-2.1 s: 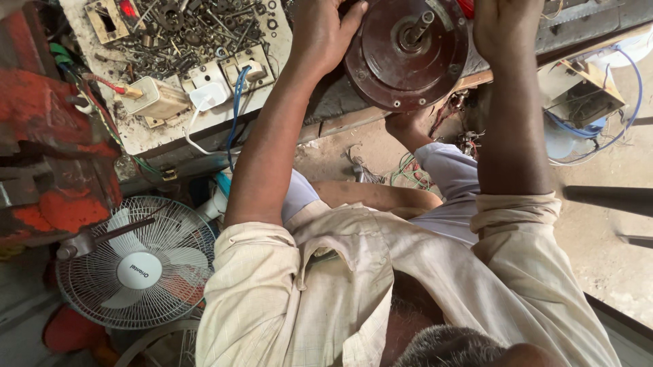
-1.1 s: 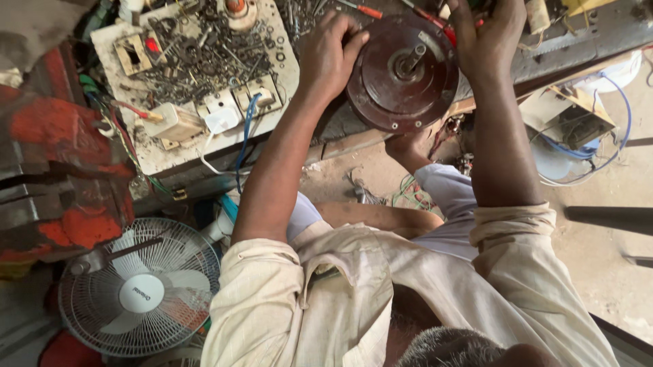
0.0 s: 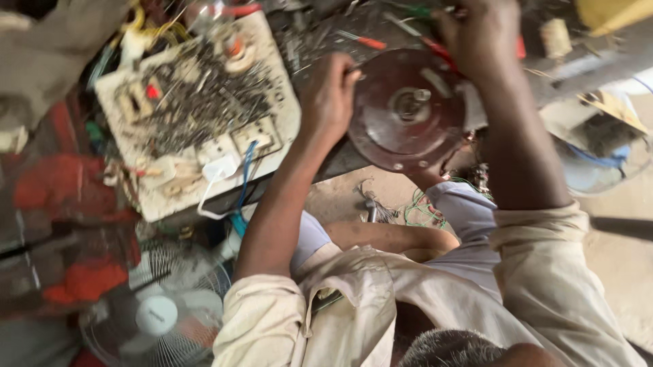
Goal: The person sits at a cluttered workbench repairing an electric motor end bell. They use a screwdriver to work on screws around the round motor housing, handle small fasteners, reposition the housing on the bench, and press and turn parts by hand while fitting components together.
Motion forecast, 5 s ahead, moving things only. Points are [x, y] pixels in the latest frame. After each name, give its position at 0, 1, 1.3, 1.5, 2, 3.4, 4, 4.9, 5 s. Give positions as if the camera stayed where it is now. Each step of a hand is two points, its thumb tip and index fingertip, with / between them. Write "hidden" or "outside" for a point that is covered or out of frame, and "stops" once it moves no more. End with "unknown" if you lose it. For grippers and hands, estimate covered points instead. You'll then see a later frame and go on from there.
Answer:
left hand: [356, 71]/[347, 66] [378, 290]/[385, 279] [392, 307]/[399, 297] [407, 319]/[412, 312] [452, 320]/[457, 314] [405, 243]/[406, 236] [402, 252]/[405, 244] [399, 269]/[405, 258] [397, 269]/[403, 258]
right hand: [433, 15]/[444, 4] [401, 304]/[399, 295] [403, 319]/[400, 313] [417, 328]/[421, 326] [454, 328]/[461, 330] [408, 253]/[418, 250] [412, 259]/[422, 255] [401, 285]/[415, 282] [400, 285]/[412, 282]

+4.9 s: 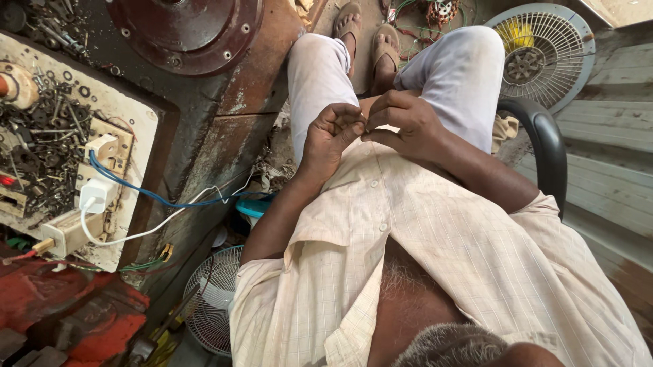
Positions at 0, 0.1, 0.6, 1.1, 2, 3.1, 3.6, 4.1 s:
round maroon motor housing with shaft: [186, 20] [186, 20] [186, 20] [186, 20] hidden outside stops
left hand: [359, 127]/[358, 112] [357, 128]/[356, 114] [352, 133]/[352, 120] [344, 150]/[342, 132] unknown
right hand: [365, 139]/[372, 126] [364, 140]/[370, 128] [353, 147]/[356, 141] [360, 156]/[368, 152] [342, 67]/[332, 61] [373, 85]/[367, 75] [369, 94]/[364, 86] [331, 106]/[326, 98]

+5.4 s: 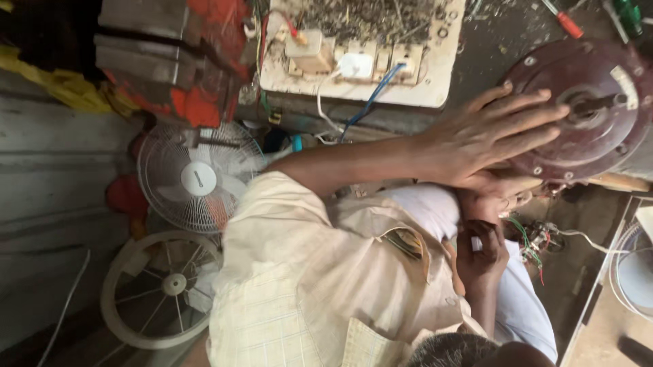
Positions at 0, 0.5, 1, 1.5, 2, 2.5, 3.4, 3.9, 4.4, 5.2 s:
right hand: [466, 229]/[468, 223] [481, 199]/[481, 186] [482, 66]/[480, 56] [448, 44]/[428, 31] [430, 28]/[414, 20] [436, 77]/[437, 69] [403, 32]/[398, 33] [404, 47]/[393, 37] [461, 20]/[462, 13] [407, 44]/[409, 49]

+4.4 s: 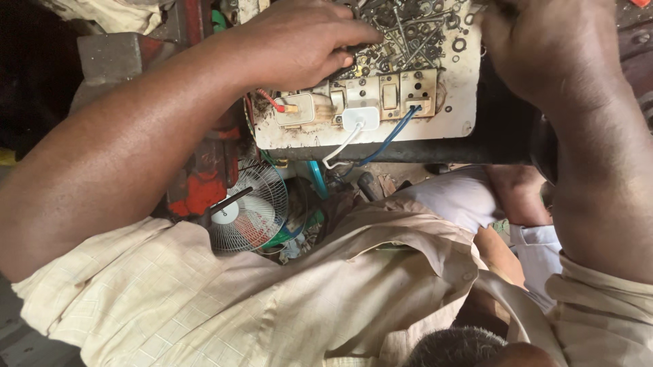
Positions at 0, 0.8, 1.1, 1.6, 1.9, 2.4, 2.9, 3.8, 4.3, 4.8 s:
round maroon motor housing with shaft: [635, 56] [635, 56] [635, 56] [635, 56] [635, 56] [621, 132] [623, 133] [612, 122] [618, 124] [640, 128]
left hand: [352, 62]/[376, 39] [350, 81]/[372, 56] [345, 76]/[369, 36] [347, 61]/[375, 23] [357, 58]/[382, 20] [351, 57]/[360, 33] [349, 58]/[337, 41] [348, 52]/[336, 37] [347, 54]/[332, 38] [336, 59]/[335, 37]
right hand: [487, 21]/[486, 12] [420, 56]/[423, 61] [431, 100]/[418, 84] outside [605, 103]/[595, 90] [589, 96]/[579, 80] [596, 96]/[582, 77] [589, 106]/[588, 93] [582, 101]/[595, 84] [578, 111]/[584, 88]

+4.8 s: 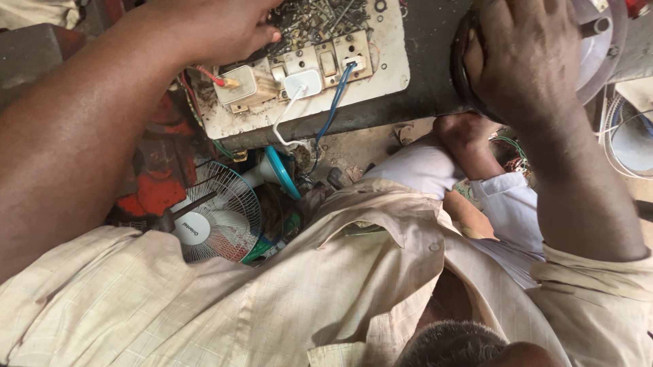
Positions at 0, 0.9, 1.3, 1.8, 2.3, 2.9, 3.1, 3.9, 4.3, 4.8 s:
round maroon motor housing with shaft: [541, 46] [538, 46] [535, 43] [531, 41] [531, 40] [524, 39] [531, 39] [541, 40] stops
left hand: [270, 40]/[266, 21] [278, 38]/[257, 32] [284, 36]/[275, 20] [284, 35]/[281, 13] [285, 38]/[296, 2] [294, 39]/[310, 1] [294, 39]/[312, 2] [289, 45]/[303, 8] [288, 48]/[304, 6] [286, 45]/[273, 32]
right hand: [489, 43]/[489, 21] [489, 41]/[493, 30] [491, 41]/[496, 32] [496, 40]/[496, 23] [492, 41]/[497, 33] [490, 43]/[493, 29] [494, 43]/[498, 29] [492, 43]/[489, 27] [487, 46]/[480, 27] [489, 46]/[484, 35]

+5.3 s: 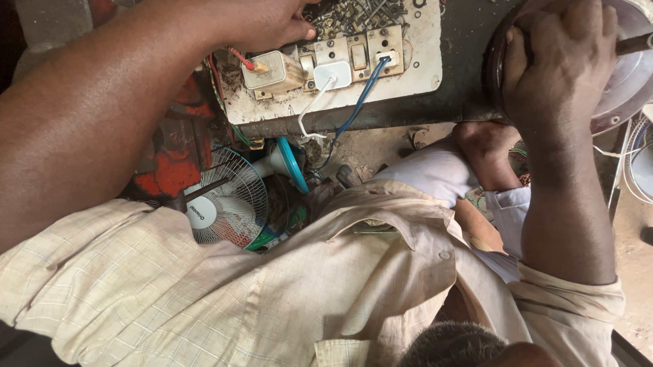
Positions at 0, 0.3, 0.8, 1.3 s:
left hand: [312, 39]/[316, 14] [313, 37]/[316, 14] [316, 40]/[314, 21] [333, 15]/outside
right hand: [525, 53]/[527, 43] [530, 57]/[523, 36] [529, 60]/[526, 41] [506, 51]/[500, 39]

